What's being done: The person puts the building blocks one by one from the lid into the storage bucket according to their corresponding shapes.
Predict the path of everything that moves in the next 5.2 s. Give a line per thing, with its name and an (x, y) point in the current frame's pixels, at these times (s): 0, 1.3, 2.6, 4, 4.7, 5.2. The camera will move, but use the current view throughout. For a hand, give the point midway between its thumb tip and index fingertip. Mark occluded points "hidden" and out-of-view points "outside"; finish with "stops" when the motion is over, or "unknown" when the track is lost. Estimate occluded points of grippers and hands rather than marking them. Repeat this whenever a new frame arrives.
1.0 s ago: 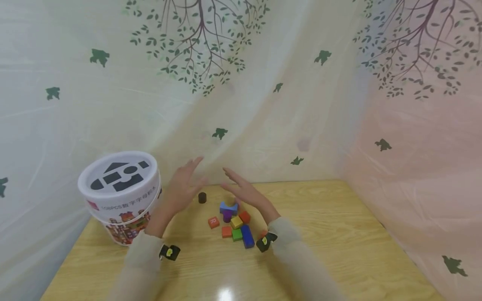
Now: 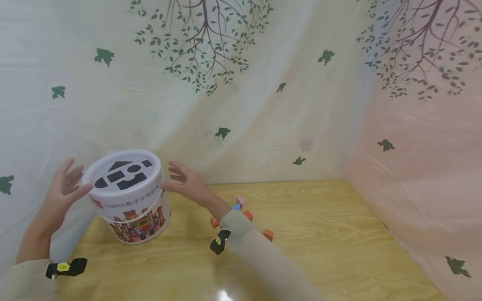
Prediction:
white storage bucket with shape-sorter lid: (131, 198) (155, 197) (178, 197) stops
left hand: (82, 172) (127, 183) (152, 178) (150, 174) stops
right hand: (166, 172) (183, 177) (207, 180) (208, 177) (209, 174) (211, 174)

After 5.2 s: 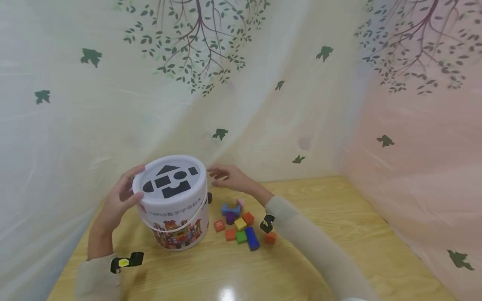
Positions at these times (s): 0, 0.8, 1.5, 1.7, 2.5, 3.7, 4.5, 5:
short black cylinder block: (210, 197) (210, 197) (209, 196) (208, 197) (209, 197) (229, 179) (220, 163) (204, 162)
right hand: (210, 177) (210, 189) (208, 196) (207, 196) (211, 197) (231, 177) (223, 159) (207, 158)

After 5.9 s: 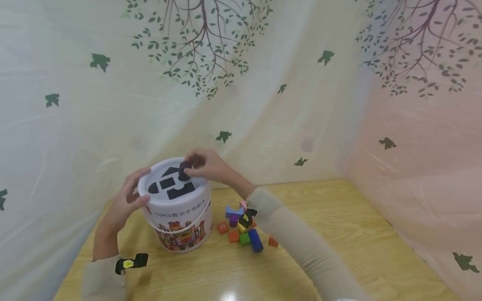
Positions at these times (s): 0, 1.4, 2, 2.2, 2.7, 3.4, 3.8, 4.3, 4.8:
right hand: (186, 168) (186, 175) (185, 174) (185, 173) (198, 164) (229, 176) (235, 189) (240, 203) (236, 216)

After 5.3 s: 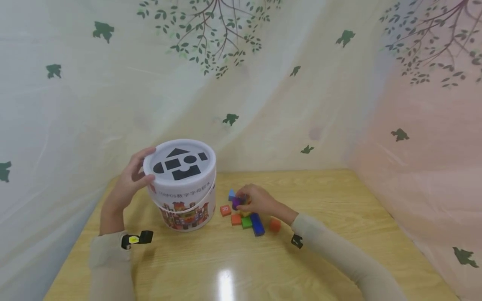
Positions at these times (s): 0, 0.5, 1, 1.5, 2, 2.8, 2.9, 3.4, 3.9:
short purple cylinder block: (236, 203) (236, 203) (236, 203) (236, 203) (237, 195) (235, 156) (232, 153) (218, 147) (198, 152)
right hand: (237, 203) (235, 202) (234, 205) (234, 203) (237, 194) (236, 154) (233, 151) (218, 146) (198, 150)

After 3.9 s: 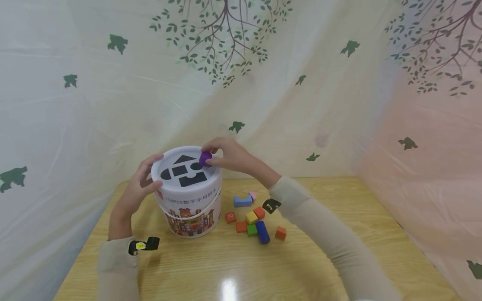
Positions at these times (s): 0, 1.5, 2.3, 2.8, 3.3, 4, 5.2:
right hand: (205, 156) (197, 163) (210, 161) (235, 166) (256, 202) (260, 226) (260, 229)

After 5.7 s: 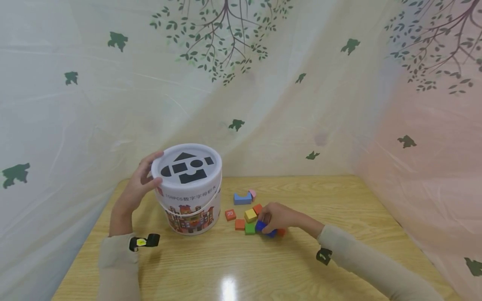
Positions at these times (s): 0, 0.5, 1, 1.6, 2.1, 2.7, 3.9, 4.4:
long dark blue cylinder block: (266, 229) (264, 226) (261, 218) (254, 197) (246, 169) (223, 149) (197, 153) (197, 153)
right hand: (262, 228) (263, 225) (260, 215) (254, 194) (247, 166) (225, 146) (199, 149) (199, 150)

